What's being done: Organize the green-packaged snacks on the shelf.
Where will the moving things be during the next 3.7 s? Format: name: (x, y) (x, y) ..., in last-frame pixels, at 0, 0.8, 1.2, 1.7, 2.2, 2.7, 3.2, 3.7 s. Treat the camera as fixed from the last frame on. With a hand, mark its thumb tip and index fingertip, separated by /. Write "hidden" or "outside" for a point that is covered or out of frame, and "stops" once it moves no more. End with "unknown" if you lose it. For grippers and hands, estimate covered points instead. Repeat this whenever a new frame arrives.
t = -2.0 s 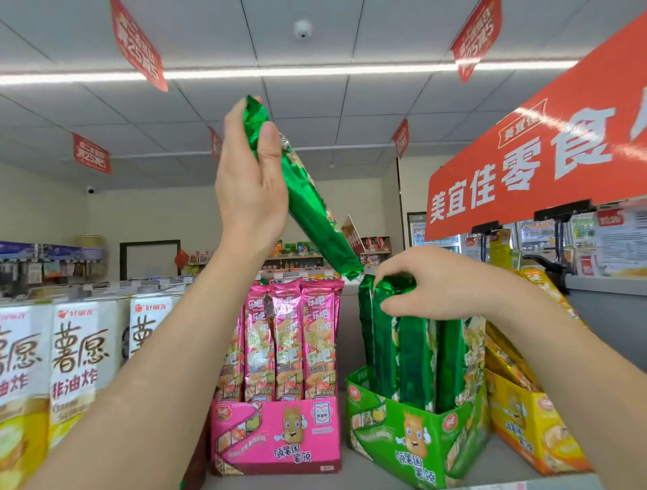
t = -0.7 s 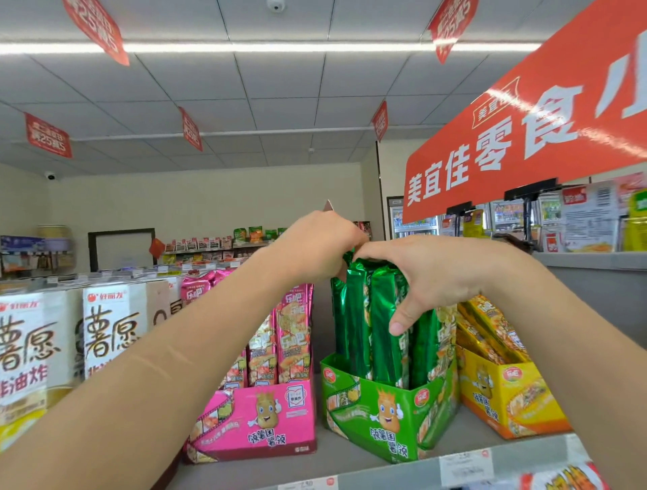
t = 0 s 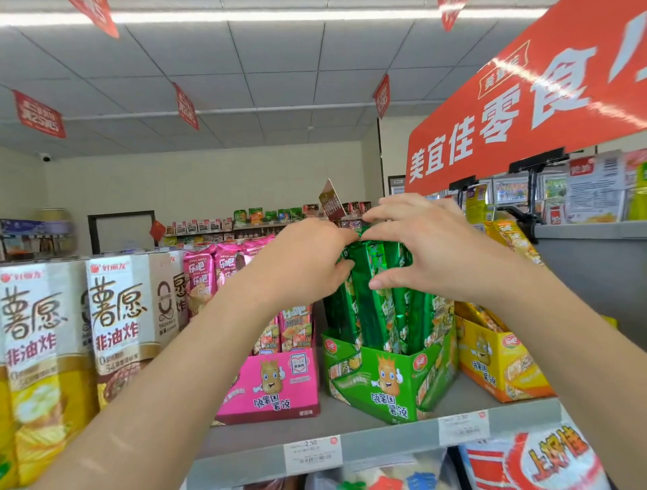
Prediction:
long green snack packet: (380, 313) (386, 261) (450, 205) (475, 325) (547, 388) outside (561, 485) outside
left hand: (353, 254)/(359, 236) (337, 274)/(347, 235) (373, 268)/(400, 249) (492, 454)/(458, 366) outside/(536, 470) outside outside outside
right hand: (362, 286)/(352, 230) (373, 207)/(382, 165) (504, 141)/(546, 104) (474, 329)/(458, 300) (570, 400)/(559, 369) outside/(559, 346) outside/(578, 433) (593, 450)/(550, 389)

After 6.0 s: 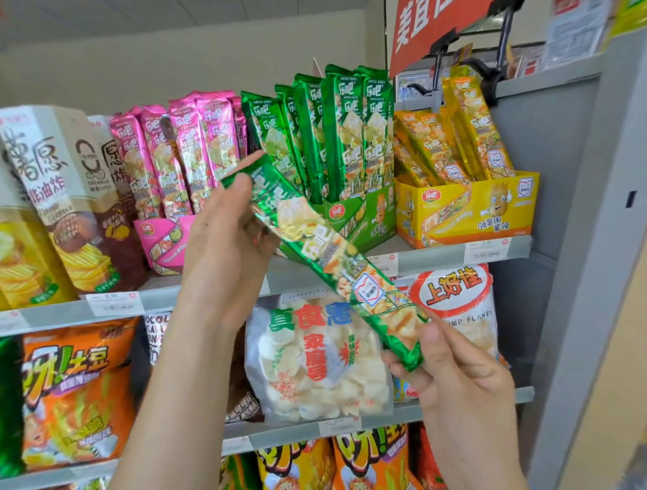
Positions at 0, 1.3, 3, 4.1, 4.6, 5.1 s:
long green snack packet: (323, 258) (309, 162) hidden hidden hidden hidden
long green snack packet: hidden hidden (199, 238) (219, 256) stops
left hand: (252, 175)/(255, 187) (316, 99)/(309, 83) unknown
right hand: (425, 334)/(408, 305) (295, 122)/(316, 42) (203, 294)/(205, 237) (225, 324)/(234, 264) (242, 306)/(252, 248) (236, 315)/(246, 270)

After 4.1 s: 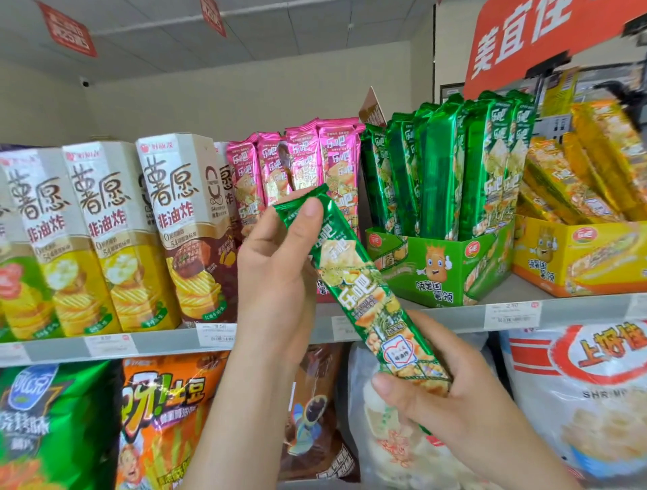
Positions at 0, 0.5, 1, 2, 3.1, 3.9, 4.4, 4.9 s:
long green snack packet: (361, 298) (366, 298) (369, 298) (342, 271) (372, 66) (403, 184) hidden hidden
green cardboard snack display box: (441, 263) (441, 263) (441, 263) (441, 263) (441, 263) (437, 270) (469, 265) (486, 266)
left hand: (317, 204)/(320, 200) (282, 211)/(294, 220) (295, 189)/(311, 196) (333, 245)/(322, 227) (376, 21)/outside (429, 191)/(381, 108) (430, 224)/(399, 168) (439, 257)/(425, 227)
right hand: (378, 384)/(378, 308) (385, 358)/(397, 291) (398, 376)/(396, 317) (418, 351)/(428, 309) (434, 259)/(458, 224) (455, 275)/(433, 208) (457, 248)/(449, 230) (516, 244)/(530, 234)

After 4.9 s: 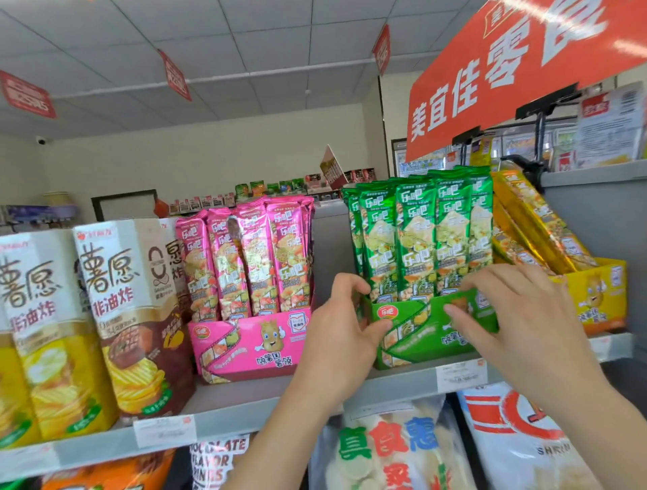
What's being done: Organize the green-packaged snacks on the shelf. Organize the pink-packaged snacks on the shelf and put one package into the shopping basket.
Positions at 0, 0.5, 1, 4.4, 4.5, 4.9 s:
pink cardboard snack display box: (253, 346) (263, 345) (271, 363) (251, 378) stops
long pink snack packet: (290, 261) (290, 261) (290, 261) (392, 356) (371, 344) (367, 370)
left hand: (387, 321)/(371, 293) (264, 343)/(252, 322) (283, 324)/(279, 320) outside/(366, 442) (371, 474)/(340, 416) outside/(366, 405)
right hand: (453, 306)/(465, 294) (375, 307)/(371, 290) (281, 273)/(328, 206) unknown

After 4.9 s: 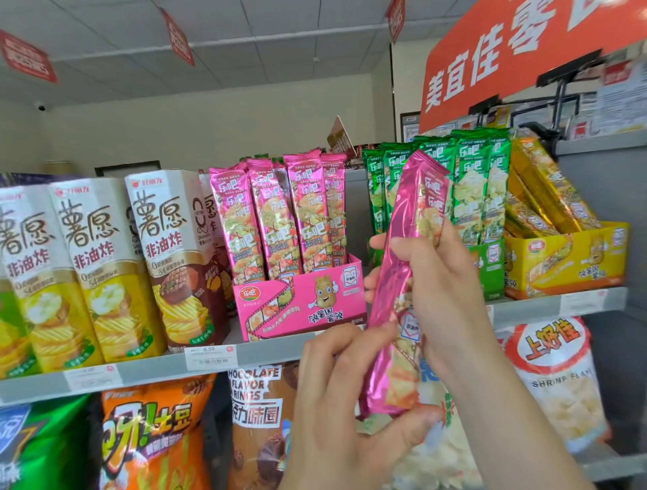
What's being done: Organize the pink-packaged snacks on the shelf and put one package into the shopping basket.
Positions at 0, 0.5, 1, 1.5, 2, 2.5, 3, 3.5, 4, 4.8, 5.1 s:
pink cardboard snack display box: (299, 300) (299, 300) (299, 300) (299, 300) (299, 300) (299, 300) (299, 300) (299, 300) (283, 301) stops
long pink snack packet: (406, 283) (382, 322) (364, 305) (352, 292) (357, 278) (365, 237) (358, 148) (332, 170) (318, 211) (312, 224) (312, 224)
left hand: (438, 397)/(399, 318) (417, 369)/(382, 302) (365, 281)/(363, 257) unknown
right hand: (391, 244)/(392, 227) (377, 243)/(339, 225) (382, 340)/(356, 285) (365, 362)/(353, 316) (369, 382)/(374, 313) (368, 327)/(369, 271) (338, 231)/(351, 199) (324, 238)/(330, 212) (307, 287)/(323, 262) (318, 313)/(324, 267) (318, 300)/(332, 266)

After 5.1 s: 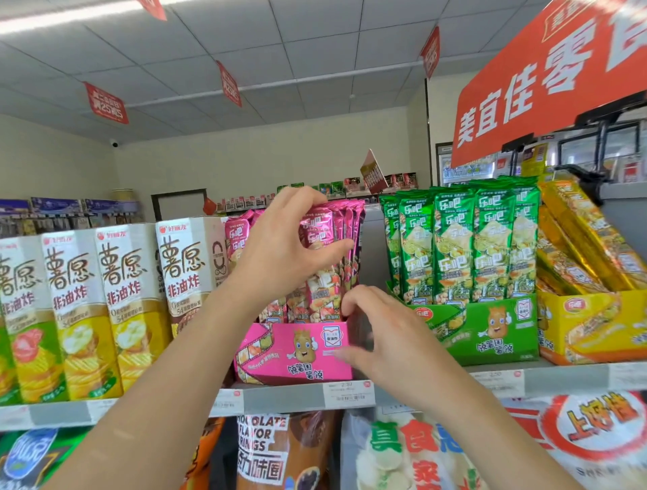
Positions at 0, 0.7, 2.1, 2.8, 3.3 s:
long pink snack packet: hidden (338, 260) (412, 299) (453, 347) (465, 414)
left hand: (350, 242)/(328, 208) (333, 231)/(314, 210) (440, 352)/(410, 293) (474, 450)/(435, 367) (495, 474)/(469, 417)
right hand: (328, 350)/(343, 316) (321, 236)/(326, 207) (421, 236)/(398, 231) (492, 235)/(472, 250) (491, 313)/(430, 293)

